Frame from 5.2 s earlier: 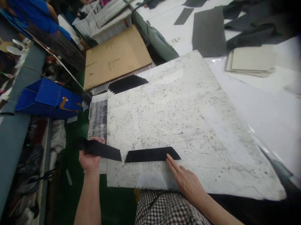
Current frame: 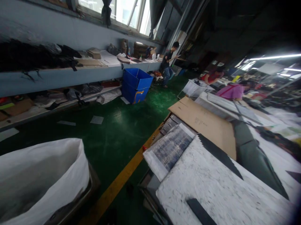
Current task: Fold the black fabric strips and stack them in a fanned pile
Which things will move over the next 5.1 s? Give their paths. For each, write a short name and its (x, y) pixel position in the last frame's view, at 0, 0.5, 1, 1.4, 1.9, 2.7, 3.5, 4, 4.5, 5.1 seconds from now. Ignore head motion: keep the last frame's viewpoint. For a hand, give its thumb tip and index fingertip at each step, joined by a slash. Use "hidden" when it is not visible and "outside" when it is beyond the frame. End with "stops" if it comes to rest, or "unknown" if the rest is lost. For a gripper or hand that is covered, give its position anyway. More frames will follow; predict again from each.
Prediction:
black fabric strip: (201, 212) (201, 212) (201, 212) (201, 212) (201, 212) (205, 224) (199, 149) (247, 221) (238, 199) (225, 166)

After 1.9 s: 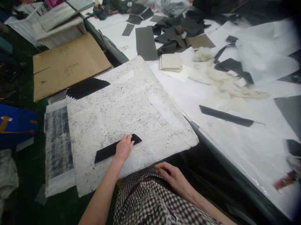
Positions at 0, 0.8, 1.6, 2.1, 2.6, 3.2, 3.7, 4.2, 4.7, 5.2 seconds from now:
black fabric strip: (115, 149) (115, 148) outside (100, 129) (106, 108) (97, 90) stops
left hand: (133, 142)/(132, 139) (128, 140)/(128, 141) outside/(9, 158) (97, 120)/(97, 115) (87, 113)/(88, 116) (83, 94)/(82, 98) (85, 95)/(83, 99) (85, 95)/(82, 99) (90, 99)/(87, 98) (130, 139)/(131, 140)
right hand: (160, 169)/(156, 171) (144, 155)/(134, 148) (137, 152)/(132, 149) (99, 117)/(102, 118) (116, 95)/(119, 100) (110, 82)/(113, 85) (110, 83)/(113, 85) (111, 83)/(113, 85) (121, 74)/(123, 73) (143, 116)/(142, 115)

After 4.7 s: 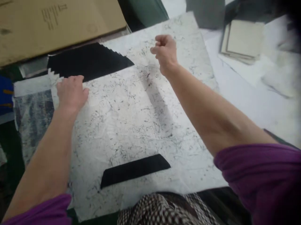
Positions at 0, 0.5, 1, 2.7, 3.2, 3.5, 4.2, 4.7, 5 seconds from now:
black fabric strip: (135, 169) (135, 169) (136, 171) hidden (115, 107) (112, 76) (109, 74) (108, 74) (107, 72)
left hand: (92, 88)/(86, 84) (157, 168)/(157, 167) (151, 166)/(153, 170) unknown
right hand: (156, 44)/(157, 43) (193, 146)/(191, 142) (171, 199)/(160, 186) unknown

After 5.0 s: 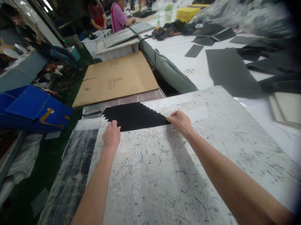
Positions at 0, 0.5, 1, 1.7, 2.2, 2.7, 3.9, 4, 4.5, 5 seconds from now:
black fabric strip: outside outside outside outside outside outside (147, 126) stops
left hand: (119, 128)/(116, 125) outside outside outside outside (55, 212)/(63, 201) (126, 127)/(123, 132) (126, 128)/(123, 132) (127, 128)/(123, 133) (125, 129)/(117, 129)
right hand: (167, 119)/(172, 117) (221, 168)/(215, 166) outside outside outside outside (169, 121)/(172, 124) (169, 120)/(171, 123) (169, 120)/(171, 124) (174, 121)/(175, 115)

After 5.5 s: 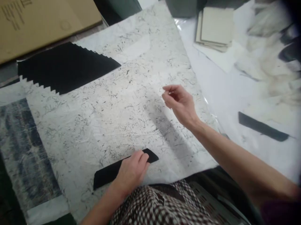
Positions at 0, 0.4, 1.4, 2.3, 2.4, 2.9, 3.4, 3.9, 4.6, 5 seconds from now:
black fabric strip: (120, 169) (126, 168) (125, 168) (125, 168) (126, 168) (47, 189) (101, 153) (117, 119) (92, 81) (92, 77)
left hand: (147, 163)/(148, 160) (145, 162)/(147, 164) (104, 160)/(103, 165) (123, 170)/(123, 162) (130, 170)/(128, 166) (25, 193)/(27, 183) (93, 139)/(102, 134) (122, 128)/(123, 125) (67, 92)/(71, 96) (68, 86)/(68, 93)
right hand: (165, 95)/(164, 89) (173, 162)/(165, 157) (161, 178)/(148, 168) (143, 169)/(135, 160) (144, 169)/(135, 160) (146, 169)/(135, 160) (115, 152)/(104, 130) (121, 107)/(116, 106) (116, 67)/(121, 74) (115, 64)/(120, 69)

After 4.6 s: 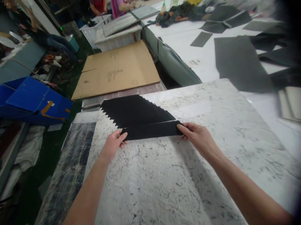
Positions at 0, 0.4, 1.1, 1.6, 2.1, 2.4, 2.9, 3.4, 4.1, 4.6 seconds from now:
black fabric strip: (151, 131) (149, 124) stops
black fabric strip: outside outside outside outside outside outside outside outside outside (163, 207)
left hand: (129, 133)/(127, 134) (127, 125)/(124, 129) (129, 126)/(124, 130) (128, 126)/(124, 131) (134, 143)/(129, 135) outside outside outside (57, 217)/(64, 206) (167, 194)/(166, 174)
right hand: (178, 125)/(177, 130) (172, 118)/(175, 122) (174, 118)/(175, 122) (173, 117)/(175, 121) (202, 118)/(201, 110) (254, 202)/(248, 189) outside outside outside (175, 190)/(173, 190)

